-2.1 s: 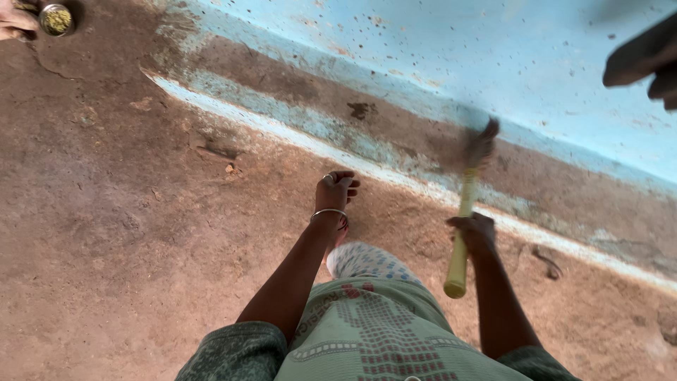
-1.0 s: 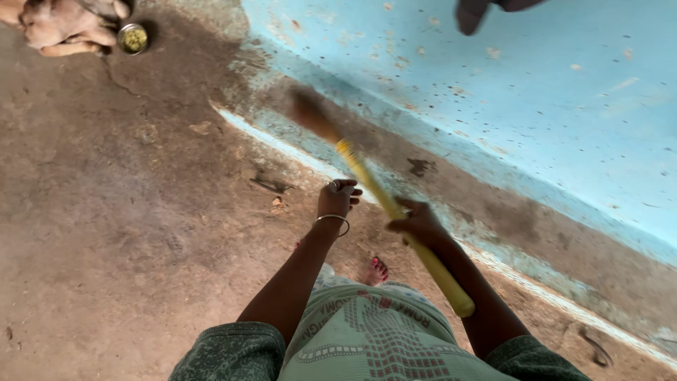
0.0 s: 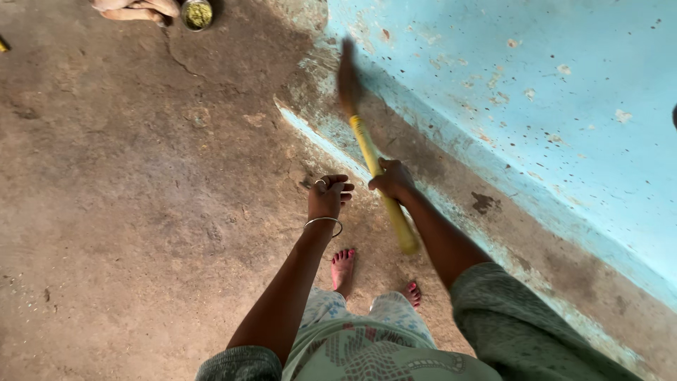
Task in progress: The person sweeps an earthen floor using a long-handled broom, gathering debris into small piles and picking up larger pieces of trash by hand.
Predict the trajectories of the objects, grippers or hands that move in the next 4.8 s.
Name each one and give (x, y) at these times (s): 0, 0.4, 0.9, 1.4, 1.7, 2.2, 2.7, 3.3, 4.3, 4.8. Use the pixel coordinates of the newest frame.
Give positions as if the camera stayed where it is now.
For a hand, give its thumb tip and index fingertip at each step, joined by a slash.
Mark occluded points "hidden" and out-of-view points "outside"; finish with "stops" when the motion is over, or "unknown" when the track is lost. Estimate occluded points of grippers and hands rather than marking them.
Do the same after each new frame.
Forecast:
grass broom with yellow handle: (366, 146) (405, 164) (369, 177) (360, 240) (499, 326) (359, 316) (425, 288) (340, 205) (302, 284) (298, 287)
left hand: (341, 183)/(347, 178) (368, 201)/(373, 198) (353, 213)/(358, 211) (379, 235)/(384, 233) (395, 279)/(400, 277) (380, 302)/(386, 300) (345, 288)/(351, 286) (252, 252)/(261, 247) (261, 284)/(268, 282) (279, 285)/(285, 283)
right hand: (373, 187)/(381, 161) (396, 205)/(408, 181) (372, 230)/(387, 199) (383, 301)/(391, 263) (467, 354)/(493, 335) (376, 379)/(383, 334) (405, 316)/(419, 299) (324, 247)/(341, 229) (326, 343)/(326, 304) (312, 373)/(320, 334)

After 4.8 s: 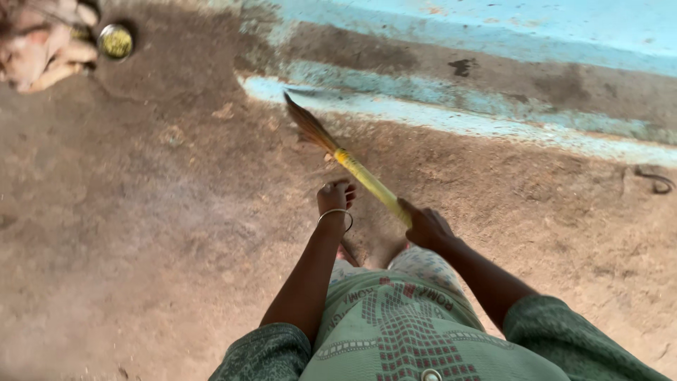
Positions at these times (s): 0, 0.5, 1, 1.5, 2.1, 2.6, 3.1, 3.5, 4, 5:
grass broom with yellow handle: (362, 175) (384, 182) (561, 248) (652, 249) outside outside outside outside outside outside
left hand: (344, 182)/(348, 180) (398, 180)/(393, 182) (557, 252)/(542, 248) (634, 245)/(624, 243) outside outside outside outside outside outside
right hand: (414, 231)/(402, 201) (457, 275)/(464, 254) (578, 340)/(583, 326) (653, 369)/(652, 354) outside outside outside outside outside outside

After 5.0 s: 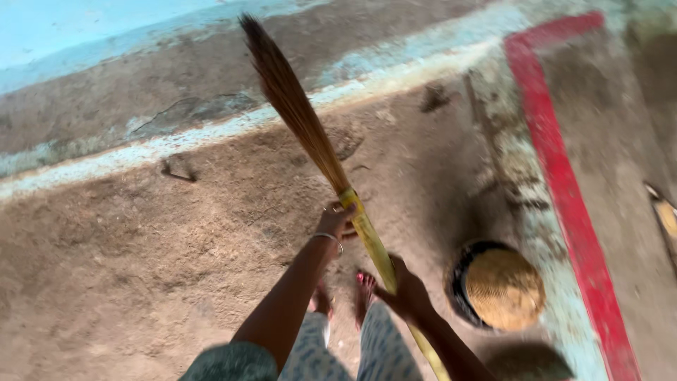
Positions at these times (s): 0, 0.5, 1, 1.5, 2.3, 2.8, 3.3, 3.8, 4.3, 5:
grass broom with yellow handle: (357, 214) (418, 204) (381, 209) (370, 207) (338, 208) (330, 212) (314, 227) (279, 242) (256, 262) (243, 267)
left hand: (356, 205)/(349, 202) (323, 211)/(324, 207) (280, 203)/(277, 197) (257, 217)/(256, 215) (239, 226)/(239, 224) (228, 237)/(227, 234) (225, 238)/(224, 235) (211, 274)/(210, 269) (194, 299)/(184, 294) (227, 262)/(234, 263)
right hand: (374, 289)/(388, 255) (404, 209)/(421, 202) (374, 219)/(384, 206) (367, 219)/(374, 207) (340, 213)/(341, 201) (332, 215)/(328, 202) (314, 231)/(307, 215) (285, 250)/(280, 234) (266, 264)/(253, 254) (246, 284)/(236, 273)

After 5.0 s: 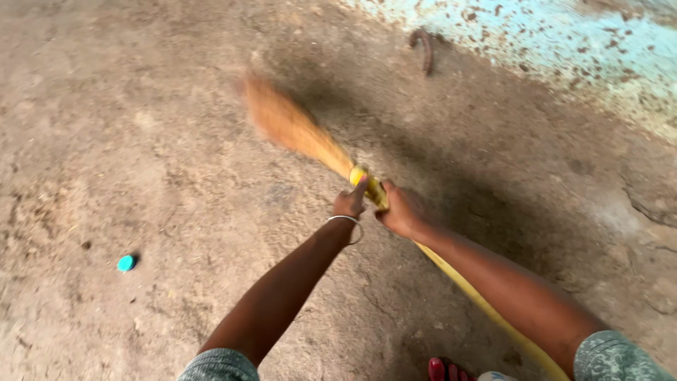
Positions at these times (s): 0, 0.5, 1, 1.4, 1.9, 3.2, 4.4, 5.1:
grass broom with yellow handle: (381, 201) (302, 183) (298, 225) (275, 268) (210, 260) (395, 122) (331, 170) (302, 202)
left hand: (364, 178)/(359, 194) (347, 172)/(316, 162) (326, 219)/(302, 216) (314, 264)/(295, 256) (229, 226)/(211, 239) (249, 150)/(229, 147) (215, 185)/(205, 172) (212, 198)/(203, 190)
right hand: (377, 218)/(381, 190) (371, 251)/(348, 228) (391, 276)/(379, 256) (387, 285)/(366, 262) (373, 288)/(355, 265) (383, 156)/(397, 151) (359, 206)/(366, 180) (350, 246)/(352, 211)

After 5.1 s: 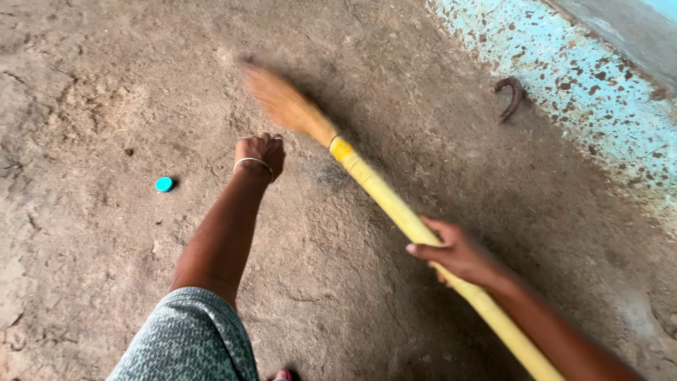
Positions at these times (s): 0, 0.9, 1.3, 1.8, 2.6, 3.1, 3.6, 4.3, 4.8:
grass broom with yellow handle: (378, 190) (376, 131) (410, 127) (416, 97) (370, 108) (441, 111) (403, 69) (388, 22) outside
left hand: (278, 154)/(271, 143) (321, 117)/(306, 103) (315, 115)/(311, 92) (313, 116)/(320, 100) (324, 101)/(327, 95) (327, 99)/(326, 89) (302, 37)/(303, 16) (287, 26)/(292, 2) (299, 37)/(306, 17)
right hand: (415, 249)/(420, 217) (397, 194)/(412, 155) (418, 160)/(427, 128) (414, 122)/(418, 110) (391, 145)/(386, 114) (437, 144)/(441, 133) (398, 109)/(410, 84) (402, 75)/(409, 45) (427, 44)/(430, 6)

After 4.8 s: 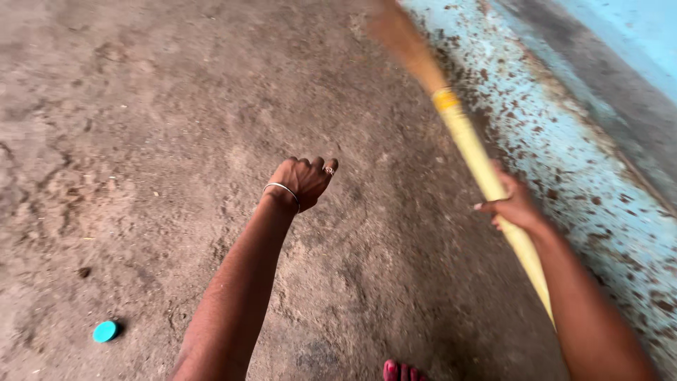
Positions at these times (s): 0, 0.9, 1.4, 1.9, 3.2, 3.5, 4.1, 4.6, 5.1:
grass broom with yellow handle: (472, 151) (407, 192) (448, 137) (378, 136) (303, 115) (372, 42) (338, 55) (351, 60) (313, 21)
left hand: (313, 181)/(328, 158) (312, 180)/(320, 165) (341, 142)/(343, 133) (306, 115)/(307, 105) (282, 74)/(285, 55) (246, 60)/(230, 45) (225, 44)/(226, 39) (214, 86)/(214, 76) (189, 98)/(189, 92)
right hand: (477, 210)/(490, 162) (420, 238)/(432, 196) (450, 192)/(458, 161) (403, 189)/(406, 144) (324, 148)/(317, 113) (375, 86)/(384, 40) (358, 87)/(353, 51) (356, 83)/(358, 66) (334, 58)/(325, 24)

